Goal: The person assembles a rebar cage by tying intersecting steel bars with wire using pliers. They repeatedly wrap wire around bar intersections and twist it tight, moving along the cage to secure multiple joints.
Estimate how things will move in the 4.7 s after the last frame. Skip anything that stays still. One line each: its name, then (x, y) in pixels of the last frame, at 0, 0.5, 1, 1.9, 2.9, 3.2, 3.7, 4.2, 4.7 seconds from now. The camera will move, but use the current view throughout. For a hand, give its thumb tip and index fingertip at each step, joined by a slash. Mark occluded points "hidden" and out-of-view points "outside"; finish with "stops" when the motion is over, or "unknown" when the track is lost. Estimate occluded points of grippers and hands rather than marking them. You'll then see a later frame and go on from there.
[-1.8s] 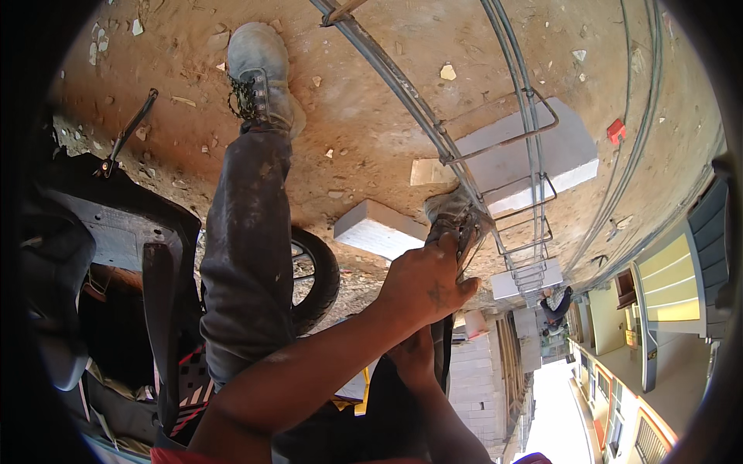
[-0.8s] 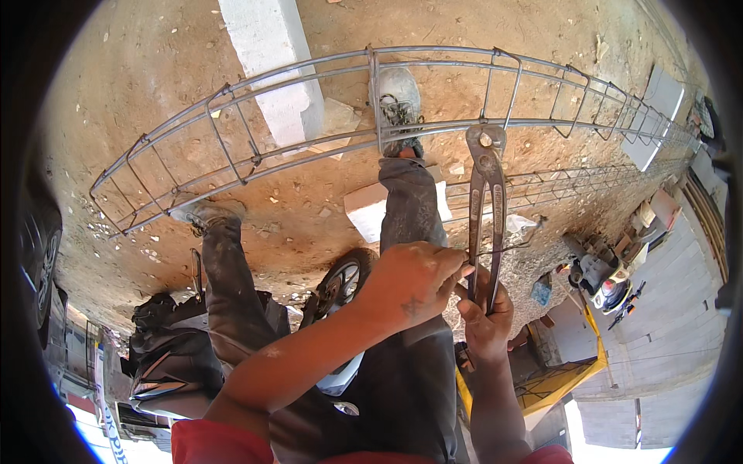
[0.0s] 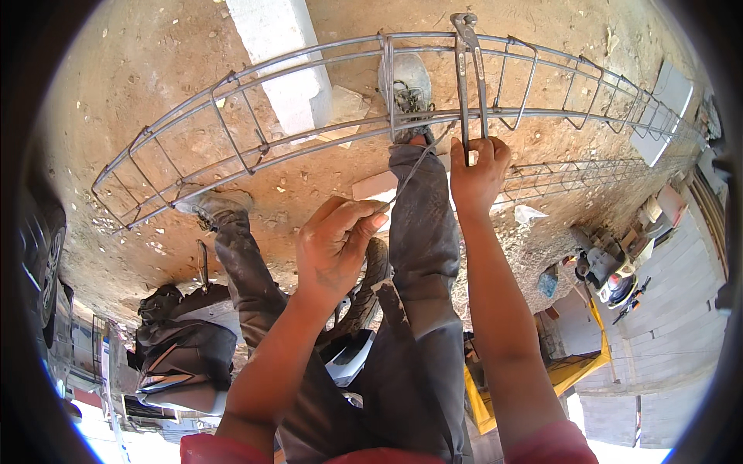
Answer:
long steel pliers: (470, 84) (457, 96) stops
thin tie wire: (412, 174) (331, 183) (288, 164) (270, 178) (282, 170) (272, 185) (287, 157) (282, 159) (276, 166)
left hand: (380, 217)/(373, 207) (316, 239)/(309, 228) (224, 144)/(223, 134) (243, 161)/(241, 152) (249, 172)/(240, 152) (257, 168)/(262, 170) (262, 154)/(263, 159) (260, 160)/(257, 146) (272, 173)/(256, 154)
right hand: (455, 145)/(470, 147) (313, 205)/(300, 197) (291, 153)/(293, 149) (272, 158)/(275, 152) (284, 171)/(282, 156) (287, 156)/(285, 145) (292, 164)/(289, 152) (293, 179)/(280, 159) (283, 187)/(274, 164)

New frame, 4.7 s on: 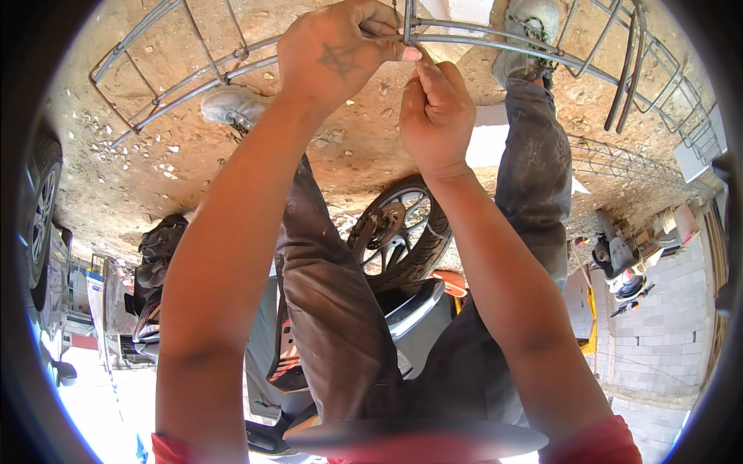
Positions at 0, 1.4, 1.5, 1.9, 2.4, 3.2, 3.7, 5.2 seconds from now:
thin tie wire: (418, 52) (404, 97) (403, 100) (460, 179) (466, 179) (510, 217) (477, 176) (507, 102)
left hand: (418, 58)/(384, 31) (388, 99)/(400, 79) (372, 107)/(395, 78) (370, 115)/(389, 78) (434, 115)/(425, 114) (470, 133)/(450, 117) outside/(406, 19) (336, 40)/(347, 46)
right hand: (417, 82)/(413, 50) (415, 112)/(407, 98) (409, 107)/(406, 104) (403, 71)/(405, 102) (415, 96)/(418, 110) (415, 112)/(412, 108) (399, 95)/(394, 105) (664, 64)/(668, 53)

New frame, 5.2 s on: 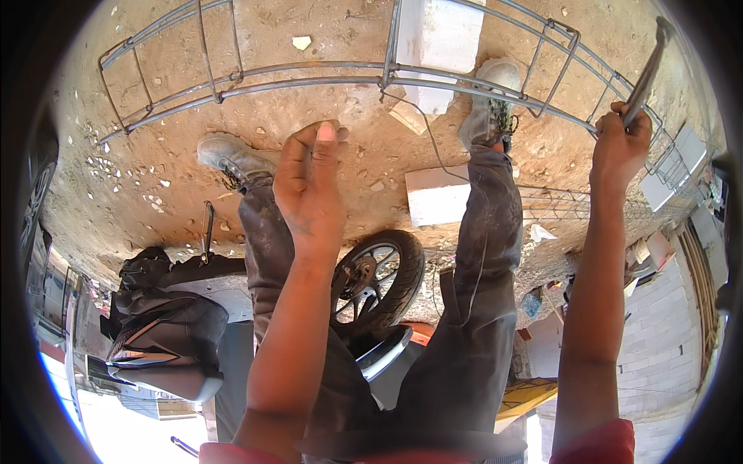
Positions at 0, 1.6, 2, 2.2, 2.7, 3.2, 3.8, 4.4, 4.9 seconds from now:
long steel pliers: (644, 84) (405, 143) (410, 171) (439, 145) (454, 119) (400, 165) (405, 155) (381, 120) (386, 144)
thin tie wire: (455, 176) hidden (365, 122) (362, 147) (396, 153) (354, 263) hidden hidden (370, 230)
left hand: (328, 127)/(334, 127) (422, 162)/(398, 154) (445, 146)/(431, 158) (454, 127)/(455, 143) (477, 105)/(456, 113) (412, 361)/(381, 280) (415, 158)/(387, 135) (379, 140)/(362, 105) (417, 151)/(402, 141)
right hand: (608, 115)/(615, 102) (384, 220)/(380, 199) (413, 223)/(414, 200) (446, 198)/(473, 177) (496, 156)/(489, 140) (389, 238)/(369, 232) (389, 251)/(368, 226) (326, 168)/(326, 157) (366, 223)/(346, 207)

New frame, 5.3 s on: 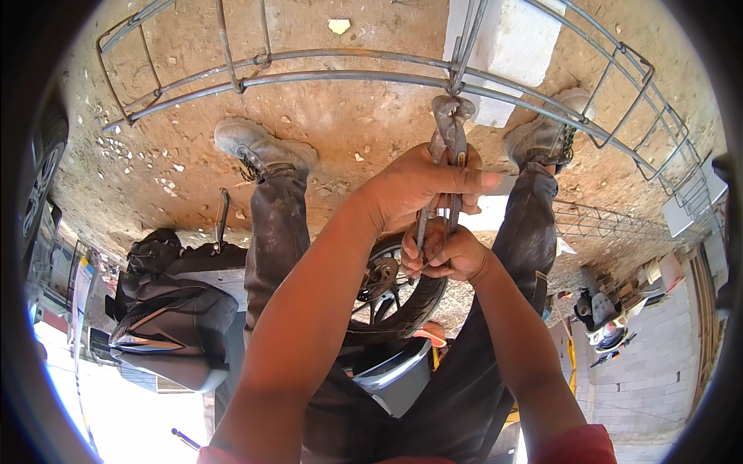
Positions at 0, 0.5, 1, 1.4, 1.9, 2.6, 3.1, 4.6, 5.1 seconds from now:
long steel pliers: (443, 172) (476, 164) (473, 148) (464, 158) (472, 171) (453, 187) (505, 143) (460, 182) (481, 225)
thin tie wire: (435, 264) hidden hidden hidden (484, 347) hidden hidden hidden hidden
left hand: (494, 181)/(469, 185) (499, 159)/(488, 172) (492, 141)/(482, 155) (494, 162)/(453, 153) (502, 156)/(489, 170) (504, 174)/(487, 173) (516, 158)/(502, 154) (508, 180)/(448, 166) (527, 235)/(462, 176)
right hand: (439, 262)/(410, 253) (481, 257)/(497, 222) (479, 203)/(488, 197) (447, 234)/(449, 233) (460, 264)/(468, 228) (444, 290)/(452, 296) (487, 241)/(502, 239) (428, 281)/(438, 262) (471, 296)/(485, 263)

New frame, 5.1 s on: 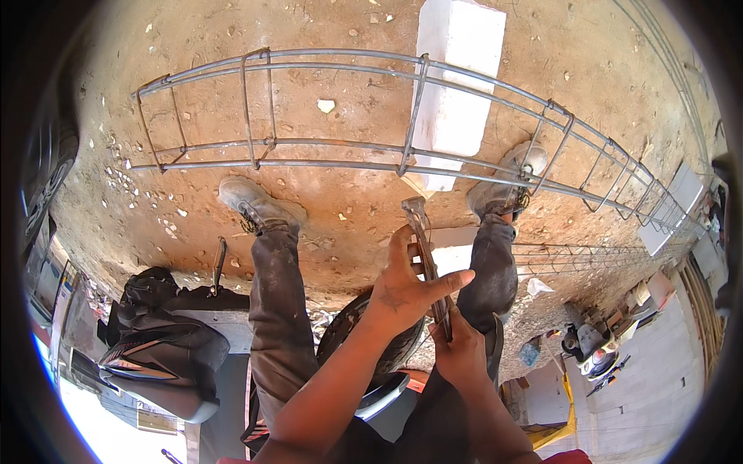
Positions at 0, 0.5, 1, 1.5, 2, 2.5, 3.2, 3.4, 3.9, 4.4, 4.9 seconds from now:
long steel pliers: (430, 267) (449, 292) (483, 275) (641, 228) (638, 189) stops
thin tie wire: hidden (434, 181) (525, 145) (584, 163) (615, 189) (639, 251) (653, 266) (655, 265) (620, 286) hidden hidden
left hand: (463, 271)/(416, 232) (462, 252)/(438, 241) (495, 209)/(488, 194) (545, 256)/(530, 244) (602, 254)/(594, 250) (601, 278)/(598, 266) (516, 200)/(502, 172) (515, 203)/(505, 182) (526, 181)/(496, 164) (531, 174)/(501, 157) (530, 178)/(496, 164)
right hand: (432, 326)/(443, 299) (449, 351)/(435, 334) (501, 348)/(494, 344) (613, 267)/(614, 261) (621, 221)/(631, 214) (654, 227)/(643, 217) (653, 254)/(638, 268) (661, 259)/(644, 260) (612, 304)/(629, 306) (644, 386)/(634, 379) (511, 292)/(512, 292)

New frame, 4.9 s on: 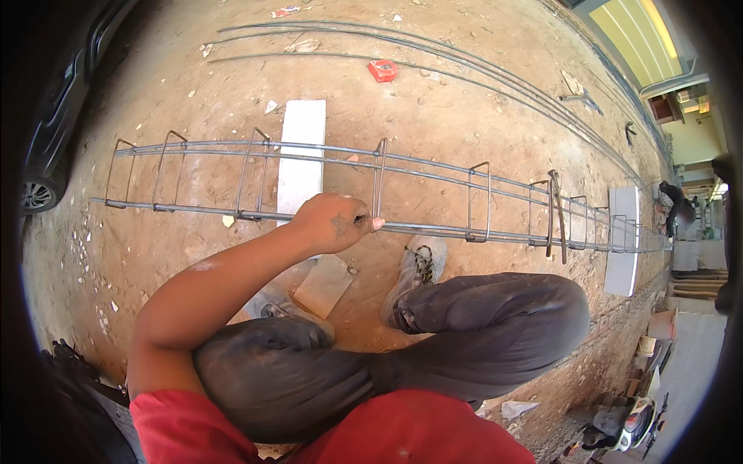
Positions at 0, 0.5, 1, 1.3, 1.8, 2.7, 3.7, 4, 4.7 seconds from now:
thin tie wire: hidden hidden hidden hidden hidden (398, 294) (394, 216) (390, 221) (370, 237)
left hand: (382, 224)/(352, 230) (379, 227)/(350, 232) (378, 228)/(350, 232) (379, 228)/(349, 231) (367, 208)/(349, 213) (385, 202)/(392, 182) (385, 189)/(380, 183) (377, 213)/(365, 203) (356, 250)/(346, 235)
right hand: (469, 414)/(470, 414) (451, 378)/(451, 379) (451, 379)/(451, 381) (451, 386)/(450, 389) (461, 432)/(459, 434) (387, 223)/(378, 224) (390, 227)/(384, 223) (386, 236)/(386, 224) (369, 231)/(378, 226)

